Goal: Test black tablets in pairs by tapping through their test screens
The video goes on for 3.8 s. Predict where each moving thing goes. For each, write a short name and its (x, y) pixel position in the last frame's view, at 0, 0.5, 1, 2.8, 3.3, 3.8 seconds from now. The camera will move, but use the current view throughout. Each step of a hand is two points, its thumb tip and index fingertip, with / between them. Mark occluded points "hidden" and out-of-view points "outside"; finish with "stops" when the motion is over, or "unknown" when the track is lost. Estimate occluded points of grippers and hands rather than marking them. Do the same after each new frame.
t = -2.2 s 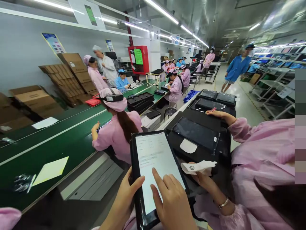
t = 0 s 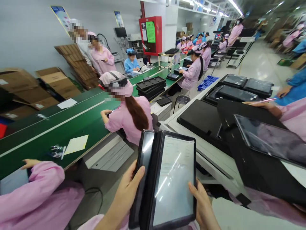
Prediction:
black tablet: (175, 180) (178, 189) (183, 203) outside outside outside
black tablet: (144, 172) (146, 175) (154, 161) (180, 178) (188, 177) (193, 185)
left hand: (146, 164)/(144, 160) (135, 158)/(139, 160) (148, 156)/(148, 153) (178, 163)/(175, 159) (179, 151)/(186, 157) (180, 153)/(185, 158)

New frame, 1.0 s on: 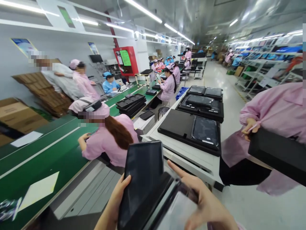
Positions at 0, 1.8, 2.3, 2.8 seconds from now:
black tablet: (171, 210) outside outside outside
black tablet: (142, 178) (172, 187) (178, 182) (183, 189)
left hand: (135, 174)/(134, 171) (166, 172)/(163, 168) (165, 159)/(172, 163) (166, 161)/(172, 164)
right hand: outside/(170, 195) outside/(226, 204) outside outside

